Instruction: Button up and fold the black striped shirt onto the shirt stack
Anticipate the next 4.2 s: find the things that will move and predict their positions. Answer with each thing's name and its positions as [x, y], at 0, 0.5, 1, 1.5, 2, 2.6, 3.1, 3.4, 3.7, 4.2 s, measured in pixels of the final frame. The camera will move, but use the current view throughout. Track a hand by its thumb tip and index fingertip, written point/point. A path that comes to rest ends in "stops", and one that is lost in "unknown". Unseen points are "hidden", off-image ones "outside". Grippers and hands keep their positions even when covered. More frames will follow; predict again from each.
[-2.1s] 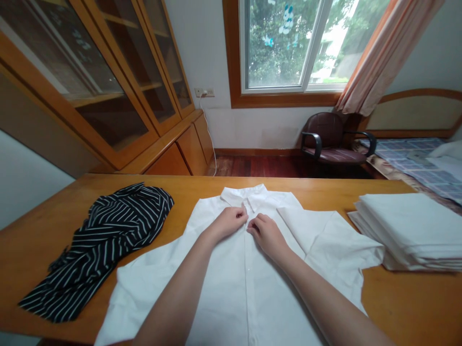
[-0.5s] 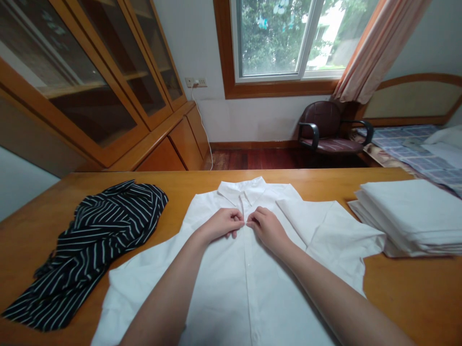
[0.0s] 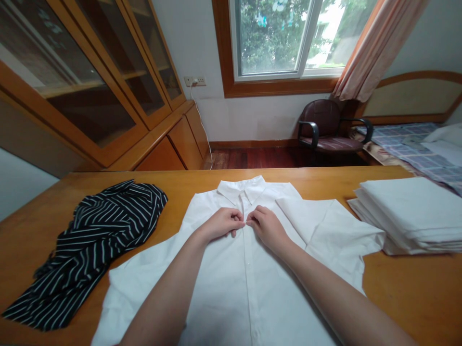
left hand: [245, 225]/[243, 226] [244, 225]/[242, 226] [244, 224]/[242, 225] [245, 224]/[243, 226] [243, 223]/[243, 225] [244, 224]/[243, 225] [245, 222]/[243, 223] [240, 210]/[237, 212] [230, 198]/[227, 202] [233, 200]/[229, 204]
right hand: [248, 222]/[248, 224] [249, 222]/[248, 224] [250, 221]/[250, 225] [250, 221]/[252, 225] [250, 222]/[251, 225] [250, 222]/[251, 226] [250, 221]/[251, 225] [252, 219]/[243, 214] [252, 222]/[241, 219] [251, 217]/[247, 216]

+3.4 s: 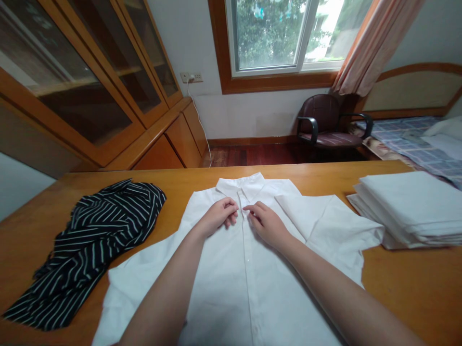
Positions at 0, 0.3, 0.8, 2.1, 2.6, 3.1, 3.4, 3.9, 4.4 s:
left hand: [239, 208]/[236, 209] [229, 195]/[226, 199] [232, 198]/[228, 201] [233, 198]/[230, 203] [233, 199]/[230, 203] [233, 198]/[230, 203] [233, 199]/[230, 203] stops
right hand: [252, 216]/[242, 211] [251, 219]/[240, 216] [251, 215]/[246, 214] [244, 222]/[246, 221] [262, 208]/[258, 199] [265, 205]/[265, 189] [266, 205]/[263, 192] [265, 205]/[258, 201] [264, 206]/[258, 205]

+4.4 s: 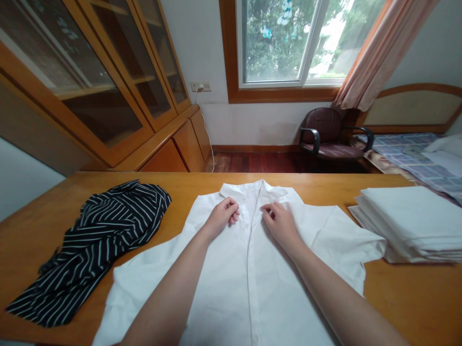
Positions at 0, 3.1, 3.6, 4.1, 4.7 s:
right hand: [267, 213]/[261, 211] [266, 212]/[263, 212] [266, 212]/[263, 211] [266, 210]/[263, 209] [265, 238]/[259, 231]

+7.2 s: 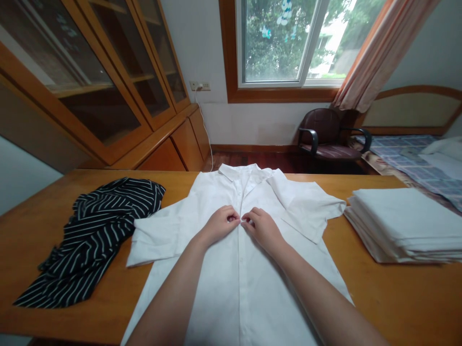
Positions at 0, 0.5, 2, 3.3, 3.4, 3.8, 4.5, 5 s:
left hand: [238, 222]/[238, 224] [238, 222]/[239, 224] [242, 220]/[240, 223] [233, 214]/[234, 215] [232, 215]/[234, 215] stops
right hand: [243, 224]/[242, 222] [243, 224]/[244, 224] [243, 221]/[245, 224] [247, 220]/[241, 218] [248, 220]/[242, 219] [257, 216]/[251, 218] [253, 216]/[249, 209] [252, 218]/[248, 213]

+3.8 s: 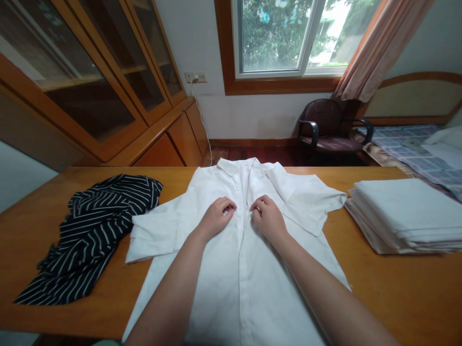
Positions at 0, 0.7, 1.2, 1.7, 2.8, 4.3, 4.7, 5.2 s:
white button-up shirt: [242, 239] [242, 239] [242, 240] [242, 242] [243, 251] [240, 240] stops
left hand: [231, 210]/[236, 211] [232, 210]/[236, 211] [232, 209]/[236, 210] [231, 208]/[235, 209] [237, 232]/[237, 218] [239, 213]/[240, 199] [238, 213]/[239, 202] [241, 222]/[241, 225]
right hand: [256, 210]/[250, 212] [252, 210]/[248, 203] [251, 213]/[247, 207] [254, 206]/[252, 201] [278, 235]/[272, 220] [255, 225]/[251, 224] [246, 227]/[244, 224] [248, 227]/[244, 225]

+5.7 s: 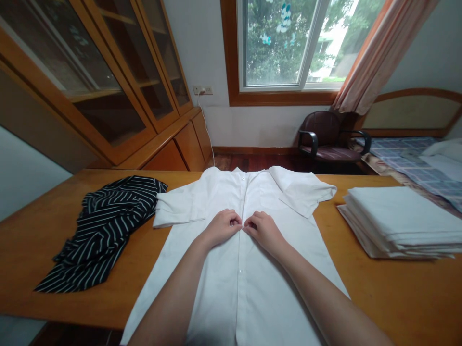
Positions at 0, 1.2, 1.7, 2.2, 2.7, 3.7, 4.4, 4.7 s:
right hand: [245, 228]/[245, 229] [246, 226]/[245, 228] [247, 226]/[246, 228] [247, 226]/[247, 229] [250, 228]/[247, 229] [248, 223]/[245, 222] [254, 223]/[250, 223] [250, 226]/[244, 226]

